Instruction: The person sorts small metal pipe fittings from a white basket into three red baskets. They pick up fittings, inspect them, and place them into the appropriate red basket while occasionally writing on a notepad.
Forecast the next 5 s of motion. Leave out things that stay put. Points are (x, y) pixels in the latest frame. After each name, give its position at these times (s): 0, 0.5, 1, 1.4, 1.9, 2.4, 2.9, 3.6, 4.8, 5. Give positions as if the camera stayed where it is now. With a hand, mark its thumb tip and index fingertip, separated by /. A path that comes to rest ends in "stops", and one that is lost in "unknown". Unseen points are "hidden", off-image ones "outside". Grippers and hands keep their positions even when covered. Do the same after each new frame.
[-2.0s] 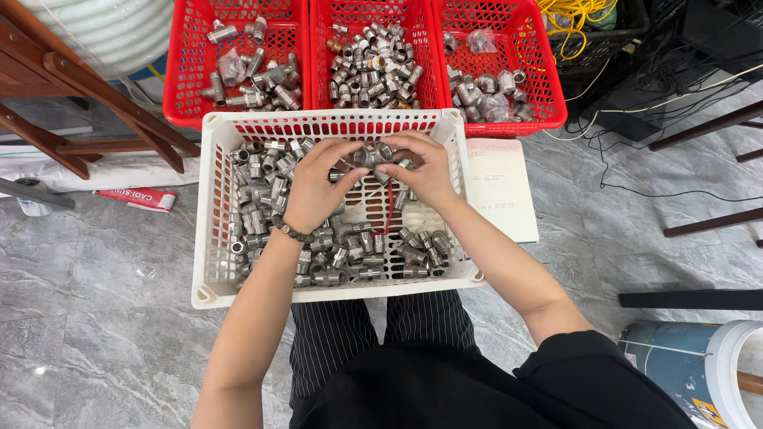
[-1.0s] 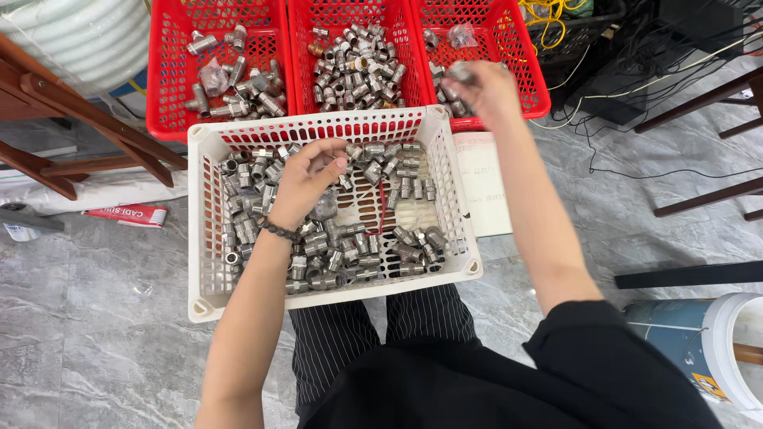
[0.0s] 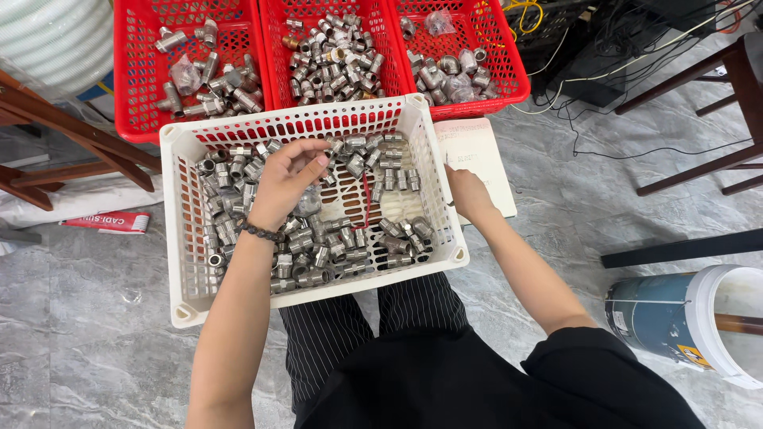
pen: (449, 167) (504, 171) (505, 140) (531, 173) (539, 192) (537, 195) hidden hidden hidden hidden
metal fitting in clear plastic bag: (308, 200) (308, 200) (308, 200) (308, 200) (308, 200) (308, 200) hidden hidden (354, 175) (352, 174)
left hand: (328, 161)/(331, 147) (326, 159)/(327, 147) (327, 159)/(329, 147) (331, 160)/(332, 147) (331, 160)/(334, 148) (330, 161)/(333, 150) (334, 179)/(336, 172) (314, 177)/(316, 178) (333, 180)/(346, 160) (339, 178)/(346, 157)
right hand: (451, 189)/(443, 173) (481, 149)/(491, 151) (468, 122)/(475, 129) (493, 157)/(498, 165) (503, 178)/(506, 184) (505, 177)/(507, 183) (452, 182)/(445, 181) (411, 144)/(404, 130) (352, 174)/(349, 152) (354, 174)/(350, 151)

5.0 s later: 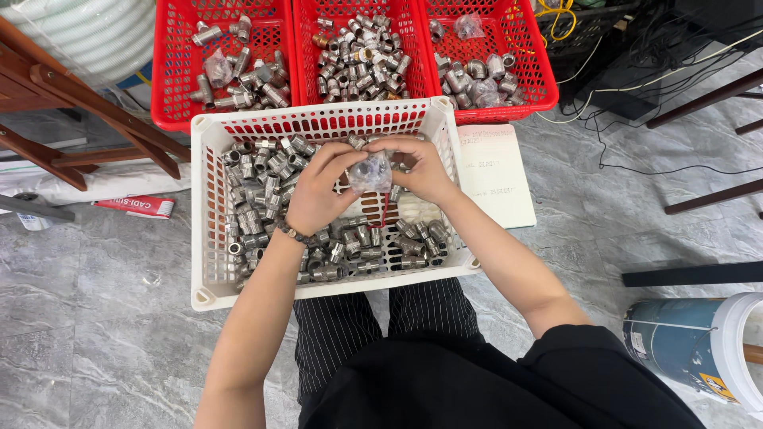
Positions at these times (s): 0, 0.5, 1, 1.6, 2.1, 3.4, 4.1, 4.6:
pen: hidden hidden hidden hidden hidden (504, 184) (556, 202) (559, 201)
metal fitting in clear plastic bag: (371, 173) (366, 165) (363, 162) (369, 155) (498, 79) (471, 62) stops
left hand: (357, 176)/(366, 156) (354, 170)/(361, 143) (359, 164)/(356, 180) (363, 167)/(358, 148) (355, 164)/(358, 151) (362, 172)/(362, 160) (359, 172)/(360, 162) (358, 177)/(360, 166)
right hand: (372, 173)/(370, 150) (377, 171)/(372, 151) (376, 163)/(377, 166) (374, 169)/(376, 145) (505, 71)/(501, 78) (501, 190)/(498, 179) (526, 172)/(532, 178) (523, 183)/(524, 192)

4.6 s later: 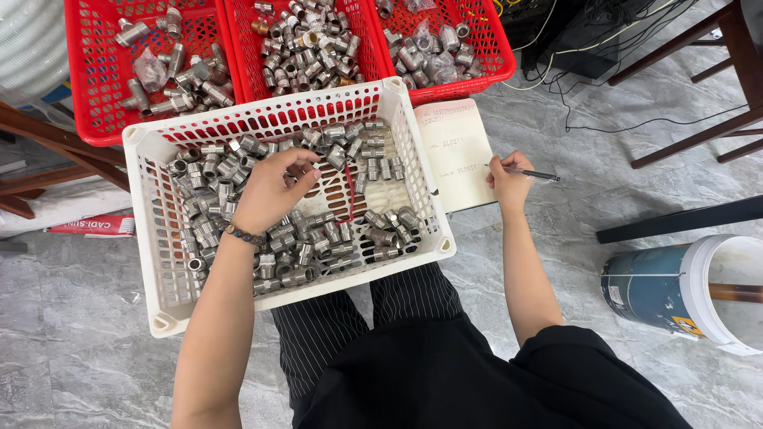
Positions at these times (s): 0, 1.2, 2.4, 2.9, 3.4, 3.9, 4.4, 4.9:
pen: (527, 173) (446, 197) hidden hidden hidden hidden hidden hidden
metal elbow fitting: hidden hidden hidden (326, 150) (308, 155) (320, 150) (320, 151) (329, 164)
left hand: (317, 174)/(318, 162) (326, 186)/(327, 178) (323, 187)/(326, 180) (321, 174)/(307, 135) (316, 165)/(300, 142) (311, 163)/(305, 143) (312, 165)/(304, 141) (316, 162)/(317, 160)
right hand: (491, 158)/(492, 167) (449, 166)/(432, 163) (397, 225)/(388, 208) (333, 150)/(318, 132) (326, 169)/(318, 140) (330, 165)/(329, 133) (330, 166)/(328, 138) (338, 167)/(335, 162)

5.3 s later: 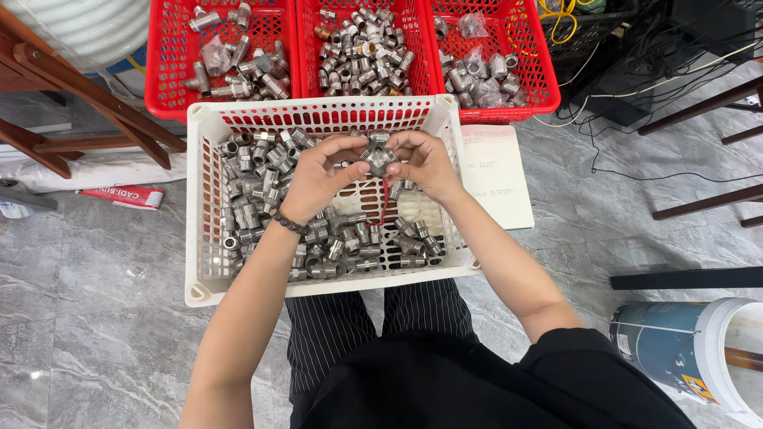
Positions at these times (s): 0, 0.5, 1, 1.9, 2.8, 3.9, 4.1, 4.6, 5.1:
pen: hidden hidden hidden hidden (577, 213) (556, 210) (552, 211) (547, 217) hidden
metal elbow fitting: (378, 157) (442, 95) hidden hidden hidden hidden hidden hidden hidden
left hand: (368, 165)/(366, 145) (362, 164)/(360, 132) (361, 158)/(364, 140) (365, 163)/(368, 147) (366, 168)/(370, 156) (367, 171)/(372, 159) (367, 172)/(372, 161) (364, 169)/(368, 160) (367, 217)/(370, 214)
right hand: (385, 170)/(386, 151) (450, 93)/(448, 92) (532, 62)/(513, 79) (467, 214)/(474, 193) (573, 177)/(558, 184) (518, 189)/(521, 195) (516, 189)/(519, 196) (513, 185)/(520, 192) (478, 193)/(464, 189)

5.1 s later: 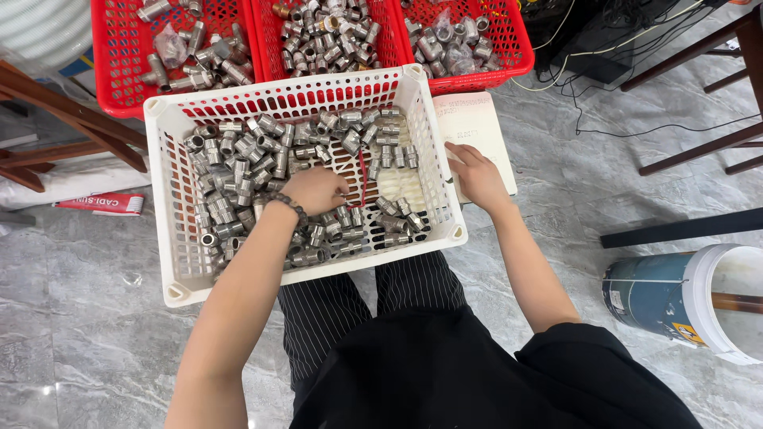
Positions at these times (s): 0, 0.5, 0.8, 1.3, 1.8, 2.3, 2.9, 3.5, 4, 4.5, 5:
straight metal hex fitting: hidden hidden (319, 144) (333, 129) (341, 136) (330, 126) (332, 123) (347, 104) hidden hidden hidden
left hand: (346, 201)/(350, 198) (345, 204)/(346, 193) (338, 150)/(336, 133) (328, 143)/(325, 121) (331, 145)/(331, 122) (323, 141)/(317, 120) (320, 137)/(319, 115) (310, 124)/(310, 114) (320, 133)/(322, 119) (327, 142)/(330, 131) (327, 143)/(330, 134)
right hand: (457, 166)/(442, 163) (411, 108)/(400, 93) (333, 148)/(328, 104) (341, 143)/(337, 115) (336, 148)/(335, 126) (341, 133)/(336, 112) (345, 131)/(342, 108) (354, 102)/(350, 103) outside (438, 154)/(435, 151) (454, 170)/(442, 158)

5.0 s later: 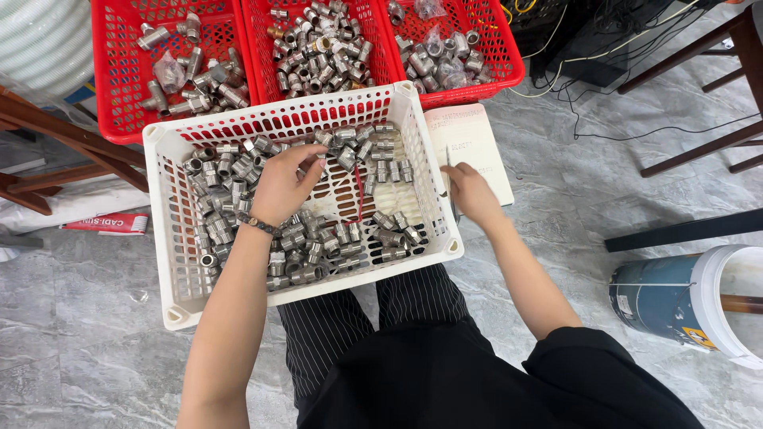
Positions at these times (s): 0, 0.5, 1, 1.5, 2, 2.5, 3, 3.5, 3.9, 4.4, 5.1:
pen: (451, 179) (502, 134) (491, 133) (489, 132) hidden hidden hidden hidden hidden hidden hidden
left hand: (324, 161)/(326, 151) (323, 161)/(326, 153) (325, 164)/(330, 157) (322, 163)/(328, 156) (326, 174)/(330, 172) (356, 232)/(340, 226) (356, 231)/(356, 219) (368, 232)/(361, 225) (364, 233)/(362, 204) (342, 207)/(343, 179) (290, 154)/(285, 111)
right hand: (452, 181)/(440, 169) (490, 110)/(489, 111) (460, 116)/(464, 124) (465, 116)/(466, 124) (443, 147)/(434, 148) (418, 99)/(401, 97) (330, 147)/(321, 150) (337, 149)/(327, 149) (335, 150)/(327, 151) (352, 181)/(347, 175) (341, 132)/(334, 112)

